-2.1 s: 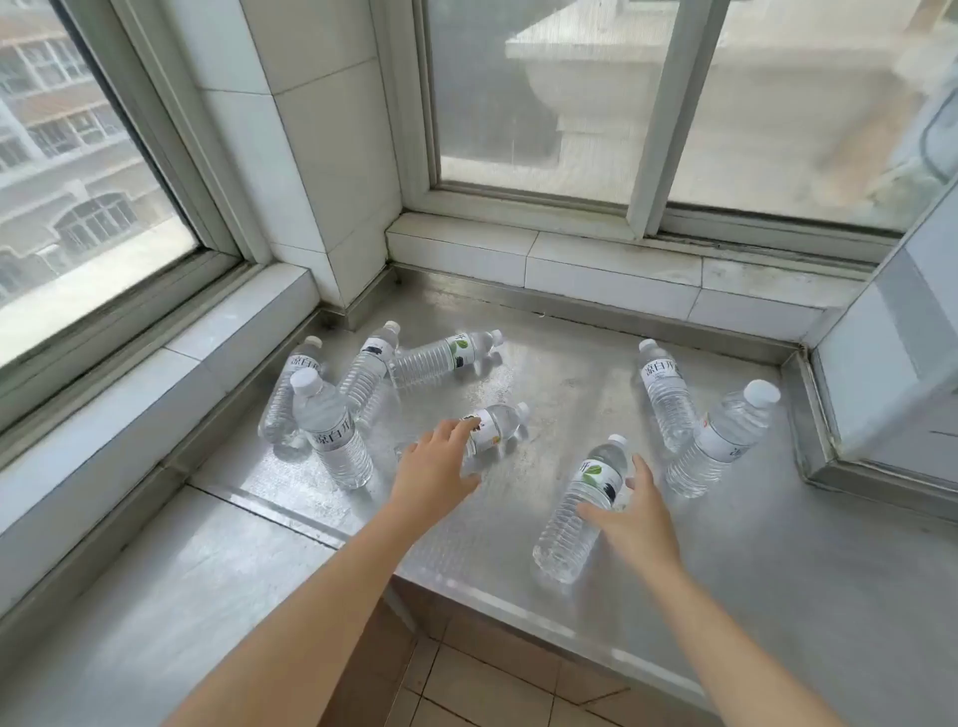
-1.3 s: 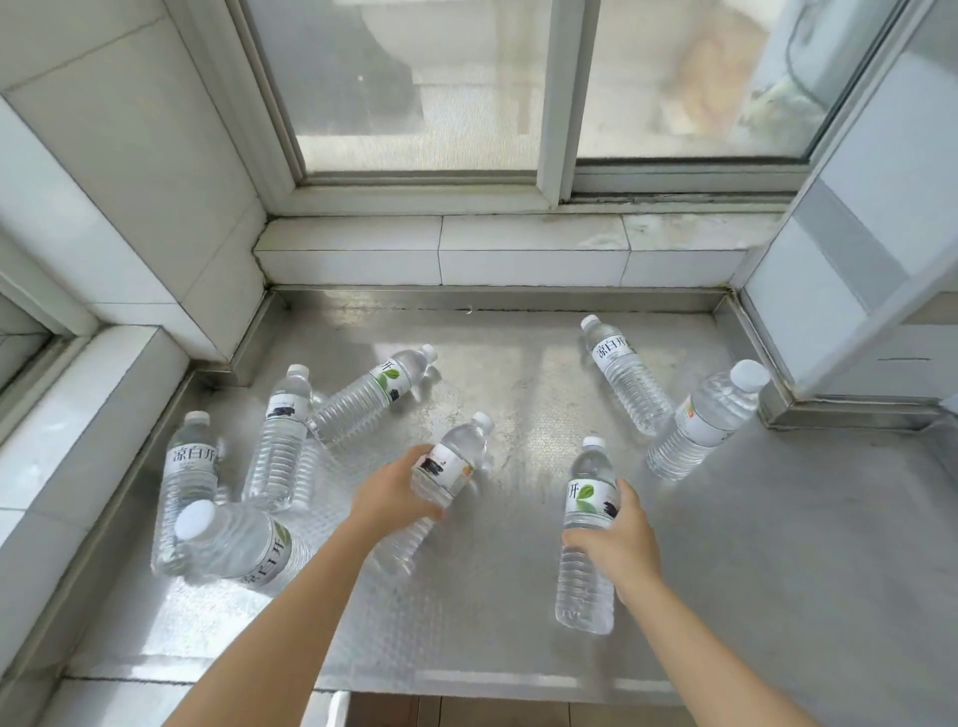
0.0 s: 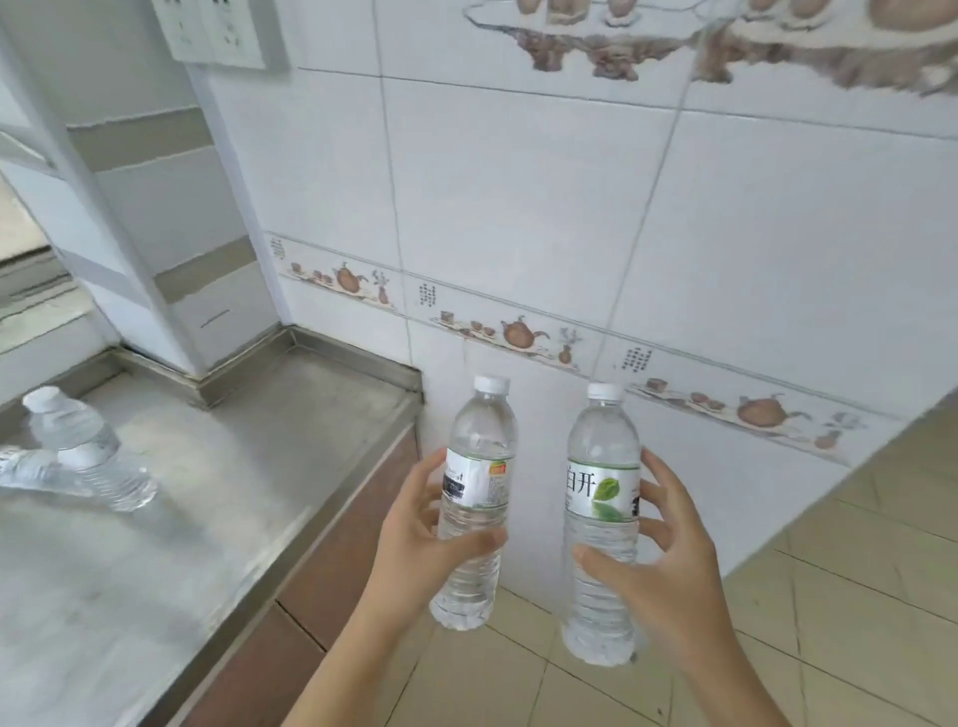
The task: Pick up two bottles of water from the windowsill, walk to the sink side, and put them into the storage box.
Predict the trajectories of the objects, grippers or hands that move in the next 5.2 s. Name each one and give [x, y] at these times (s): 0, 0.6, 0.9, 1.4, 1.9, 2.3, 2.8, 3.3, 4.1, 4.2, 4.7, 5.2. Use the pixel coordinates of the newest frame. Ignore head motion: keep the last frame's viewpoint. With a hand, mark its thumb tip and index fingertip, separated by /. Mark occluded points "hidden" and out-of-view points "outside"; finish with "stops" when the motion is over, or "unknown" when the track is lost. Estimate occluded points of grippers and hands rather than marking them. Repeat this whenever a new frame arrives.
clear plastic water bottle: [474, 507] outside outside outside outside outside outside outside outside outside outside outside
clear plastic water bottle: [602, 525] outside outside outside outside outside outside outside outside outside outside outside
left hand: [503, 546]/[468, 457] outside outside outside outside outside outside outside outside outside outside outside
right hand: [574, 561]/[633, 452] outside outside outside outside outside outside outside outside outside outside outside

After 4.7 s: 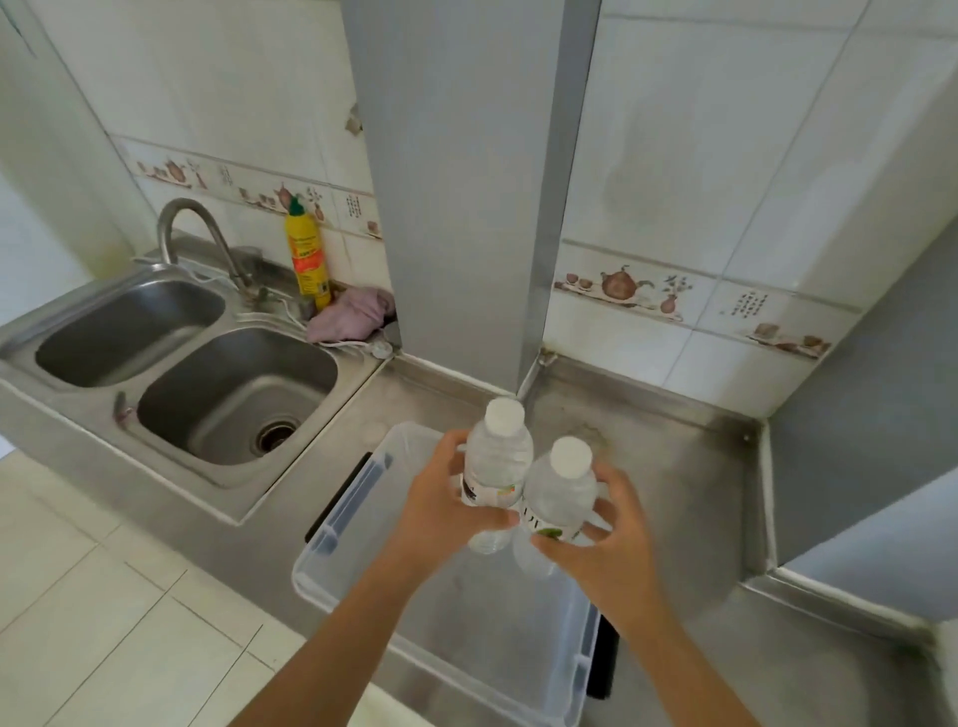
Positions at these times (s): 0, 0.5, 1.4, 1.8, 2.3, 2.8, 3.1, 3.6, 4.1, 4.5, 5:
clear plastic water bottle: [494, 477] [521, 491] [512, 496] [512, 496] [512, 496] hidden hidden hidden hidden hidden hidden
clear plastic water bottle: [554, 507] [579, 521] [566, 523] [566, 523] [566, 523] hidden hidden hidden hidden hidden hidden
left hand: [517, 521]/[487, 450] [544, 527]/[513, 463] [523, 518]/[513, 452] [505, 695]/[526, 586] outside unknown
right hand: [531, 544]/[568, 467] [557, 538]/[583, 478] [578, 577]/[611, 521] outside outside unknown

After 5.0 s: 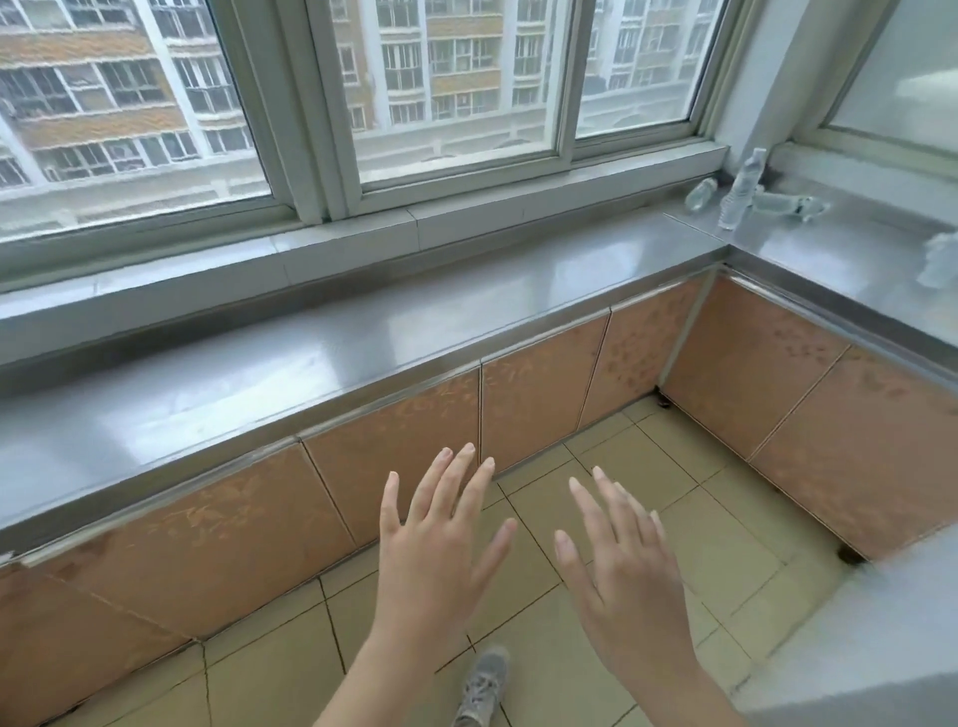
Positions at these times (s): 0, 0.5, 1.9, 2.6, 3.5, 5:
left hand: [506, 520]/[486, 468] [601, 355]/[592, 334] [741, 190]/[734, 187] [736, 171]/[722, 171] [717, 181]/[698, 179] [736, 188]/[680, 175]
right hand: [565, 533]/[570, 486] [636, 366]/[649, 353] [764, 198]/[771, 198] [753, 192]/[766, 179] [736, 196]/[741, 187] [739, 194]/[721, 163]

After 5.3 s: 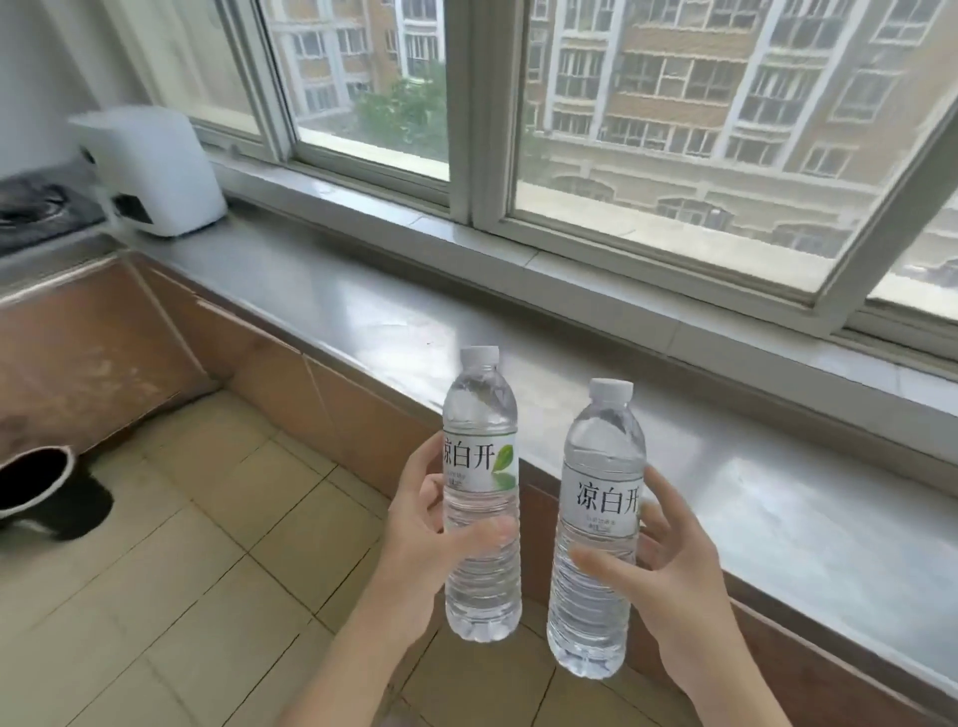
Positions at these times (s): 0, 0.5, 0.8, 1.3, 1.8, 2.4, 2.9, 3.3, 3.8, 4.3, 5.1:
clear plastic water bottle: [481, 495] [13, 529] outside outside outside outside hidden hidden hidden outside outside
clear plastic water bottle: [597, 528] [107, 480] outside outside outside outside outside outside outside outside outside
left hand: [517, 541]/[460, 431] [11, 548]/outside outside outside outside unknown
right hand: [565, 569]/[631, 456] [51, 530]/[123, 407] outside outside outside outside unknown

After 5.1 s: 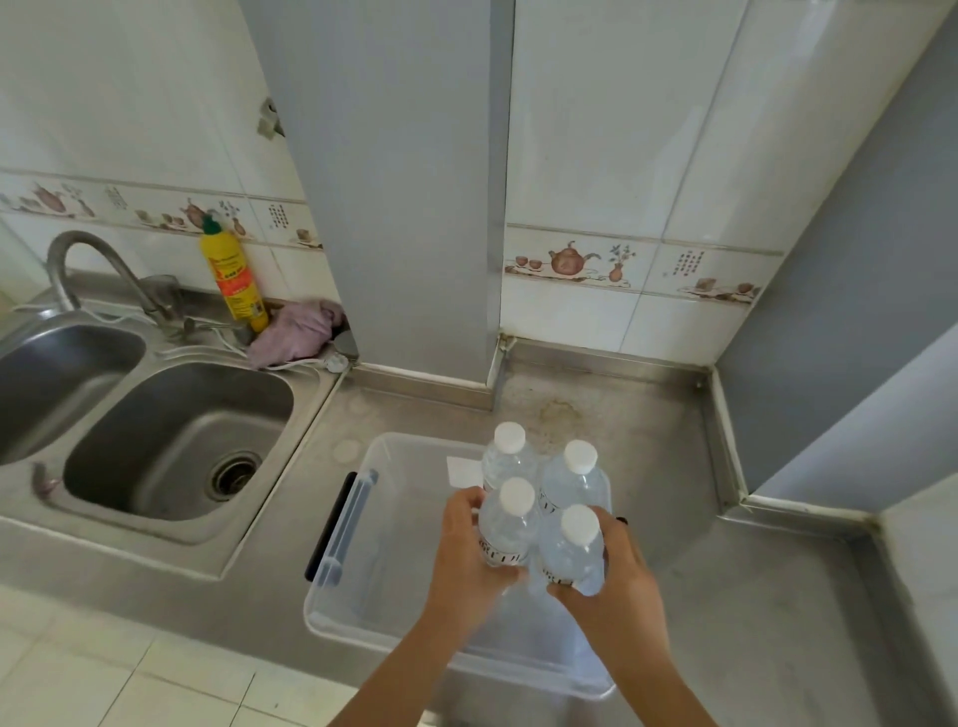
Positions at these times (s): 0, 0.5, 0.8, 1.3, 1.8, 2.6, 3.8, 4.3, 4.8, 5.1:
left hand: [532, 578]/[493, 504] [536, 578]/[497, 512] [536, 572]/[492, 492] outside/[545, 661] outside unknown
right hand: [547, 586]/[575, 519] [553, 589]/[591, 519] [557, 648]/[598, 574] outside unknown

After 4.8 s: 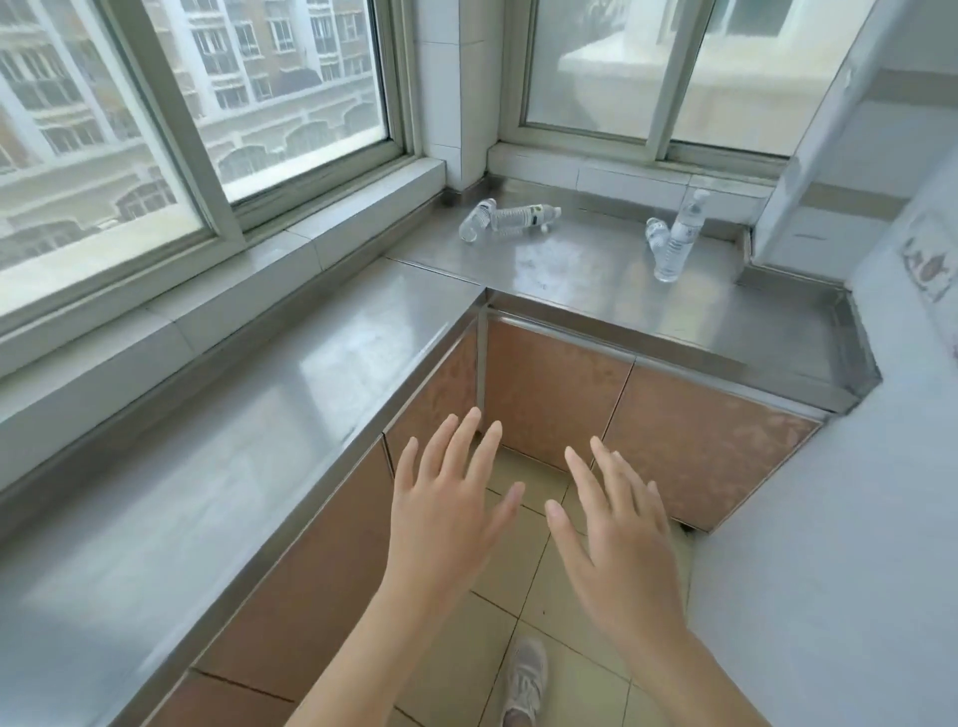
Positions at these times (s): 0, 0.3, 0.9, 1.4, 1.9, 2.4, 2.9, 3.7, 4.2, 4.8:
clear plastic water bottle: [477, 220] [477, 220] [477, 220] [477, 220] [477, 220] [477, 220] [482, 221] [490, 182] [486, 175] [407, 313]
clear plastic water bottle: [525, 217] [525, 217] [525, 217] [525, 217] [525, 217] [525, 217] [535, 223] [541, 195] [521, 174] [422, 278]
left hand: [511, 480]/[487, 430] [527, 354]/[505, 326] [548, 246]/[534, 234] [540, 210]/[525, 205] [512, 197]/[497, 195] [495, 209]/[482, 202] [488, 218]/[474, 210] [509, 180]/[483, 165] [507, 170]/[472, 144] [434, 289]/[373, 285]
right hand: [557, 504]/[570, 454] [552, 360]/[557, 335] [569, 237]/[573, 235] [559, 203]/[560, 203] [528, 194]/[531, 198] [505, 207]/[509, 209] [523, 212]/[550, 215] [534, 191]/[550, 172] [524, 175]/[525, 139] [448, 284]/[405, 226]

